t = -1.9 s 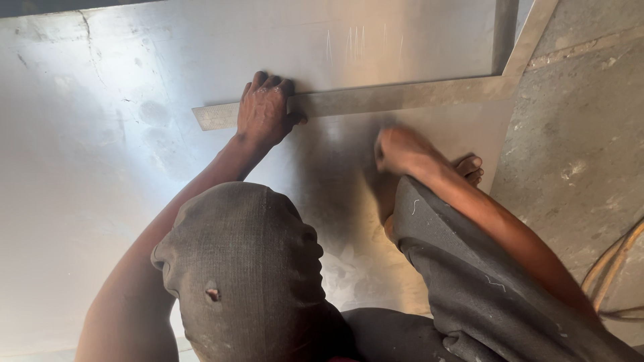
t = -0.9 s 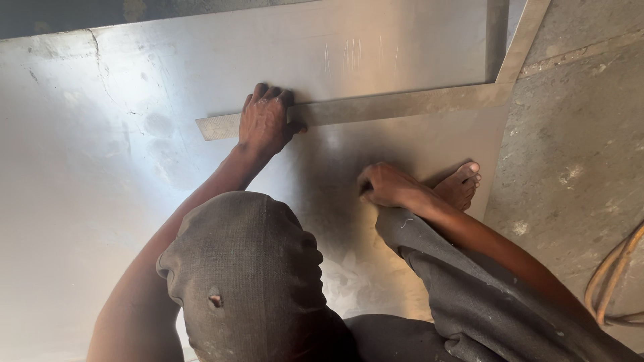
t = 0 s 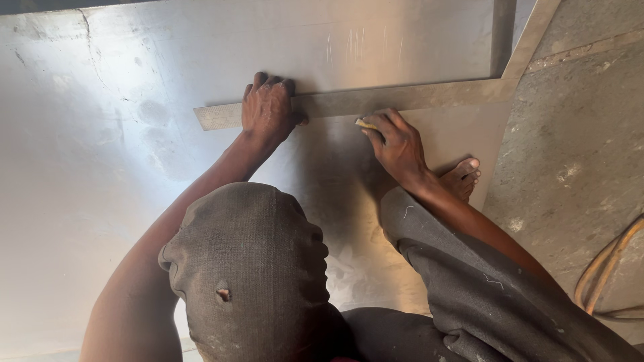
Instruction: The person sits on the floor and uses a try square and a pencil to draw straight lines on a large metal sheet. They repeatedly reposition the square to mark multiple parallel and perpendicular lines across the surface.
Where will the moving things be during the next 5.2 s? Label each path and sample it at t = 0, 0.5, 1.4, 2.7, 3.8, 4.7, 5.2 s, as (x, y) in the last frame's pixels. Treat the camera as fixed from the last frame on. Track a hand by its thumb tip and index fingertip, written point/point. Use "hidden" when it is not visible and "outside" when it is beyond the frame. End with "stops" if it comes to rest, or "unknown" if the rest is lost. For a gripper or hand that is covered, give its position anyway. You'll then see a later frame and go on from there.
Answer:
short yellow pencil: (365, 125) (363, 119) (363, 117) (357, 116) (344, 121) (351, 191) (338, 121)
right hand: (365, 132)/(367, 122) (367, 123)/(368, 118) (366, 124)/(367, 118) (356, 121)/(358, 111) (342, 127)/(344, 117) (344, 178)/(343, 171) (337, 125)/(340, 117)

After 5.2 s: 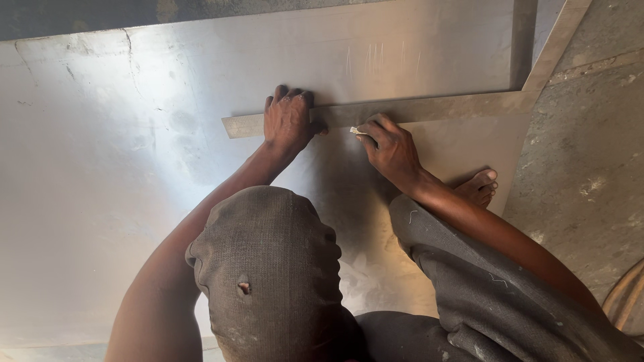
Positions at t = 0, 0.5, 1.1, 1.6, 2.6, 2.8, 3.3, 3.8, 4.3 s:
steel try square: (428, 110) (410, 111) (321, 145) (320, 147) (309, 144) stops
short yellow pencil: (358, 132) (384, 159) (450, 127) (440, 55) (458, 94) (446, 91) (427, 71) (400, 24) (396, 146)
left hand: (324, 131)/(310, 111) (303, 138)/(298, 116) (262, 142)/(244, 141) (263, 140)/(246, 140) (254, 140)/(239, 141) (254, 139)/(238, 137) (259, 138)/(239, 140) (260, 142)/(245, 150) (263, 140)/(242, 144)
right hand: (357, 136)/(360, 128) (388, 162)/(392, 154) (457, 134)/(455, 123) (440, 75)/(451, 47) (452, 115)/(465, 85) (445, 110)/(458, 77) (429, 87)/(438, 61) (403, 47)/(409, 5) (403, 163)/(399, 132)

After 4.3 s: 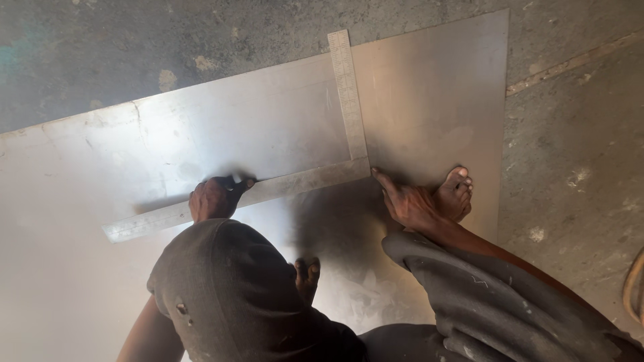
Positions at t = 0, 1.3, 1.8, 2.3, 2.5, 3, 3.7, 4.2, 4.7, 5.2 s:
steel try square: (294, 183) (291, 183) (290, 181) (291, 183) (294, 181) (288, 184) (289, 182) (283, 185) (283, 186) (280, 191)
short yellow pencil: (376, 176) (368, 81) (357, 90) (400, 124) (394, 119) (358, 73) (391, 134) (387, 126) (371, 125) (337, 77)
left hand: (250, 185)/(234, 189) (249, 188)/(235, 192) (248, 188)/(235, 193) (245, 185)/(232, 192) (244, 183)/(231, 191) (246, 186)/(234, 193) (245, 185)/(236, 189) (239, 188)/(228, 195) (240, 188)/(229, 199) (241, 192)/(225, 205)
right hand: (385, 191)/(377, 163) (373, 98)/(373, 69) (366, 111)/(360, 82) (401, 144)/(404, 113) (398, 136)/(398, 106) (364, 87)/(360, 55) (394, 150)/(392, 123) (393, 141)/(389, 116) (378, 138)/(372, 112) (347, 91)/(338, 60)

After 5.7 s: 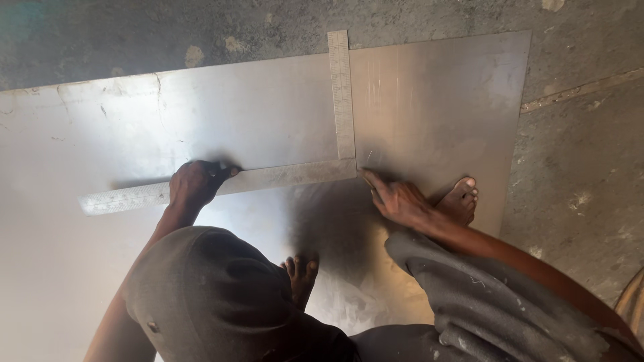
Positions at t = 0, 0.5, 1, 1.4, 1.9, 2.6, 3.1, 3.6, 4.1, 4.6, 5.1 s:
steel try square: (279, 178) (209, 151) (197, 143) (227, 150) (215, 148) (215, 152) (208, 150) (120, 182) (132, 182) (138, 181) (143, 180)
short yellow pencil: (366, 180) (369, 113) (269, 195) (255, 178) (243, 167) (244, 173) (258, 225) (260, 195) (260, 190) (246, 93) (234, 82)
left hand: (236, 171)/(220, 179) (150, 181)/(135, 155) (138, 178)/(132, 149) (183, 171)/(175, 144) (184, 168)/(170, 152) (187, 171)/(174, 153) (182, 176)/(171, 156) (142, 181)/(127, 181) (150, 181)/(141, 179) (153, 181)/(141, 184) (157, 181)/(142, 183)
right hand: (376, 191)/(367, 160) (380, 133)/(362, 110) (270, 199)/(267, 189) (257, 182)/(254, 173) (244, 173)/(242, 165) (242, 181)/(242, 172) (258, 227)/(263, 215) (261, 199)/(260, 195) (265, 192)/(261, 184) (251, 107)/(250, 83) (242, 101)/(233, 72)

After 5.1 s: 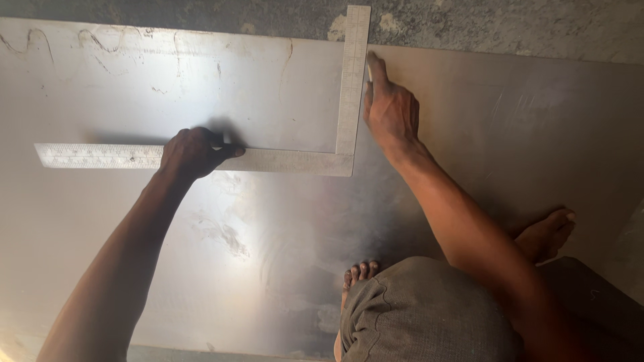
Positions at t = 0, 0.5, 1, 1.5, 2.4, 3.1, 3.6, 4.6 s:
steel try square: (262, 161) (252, 160) (246, 159) (240, 166) (234, 170) (231, 187) (204, 105) hidden
short yellow pencil: (369, 71) (369, 180) (373, 158) (364, 73) (357, 74) (421, 125) hidden hidden
left hand: (243, 153)/(219, 150) (231, 151)/(219, 146) (233, 152)/(209, 153) (235, 156)/(210, 158) (235, 157)/(212, 162) (230, 164)/(209, 174) unknown
right hand: (368, 93)/(374, 61) (371, 199)/(372, 183) (379, 170)/(377, 157) (363, 93)/(370, 57) (360, 102)/(363, 67) (430, 139)/(422, 127) (612, 168)/(605, 155) unknown

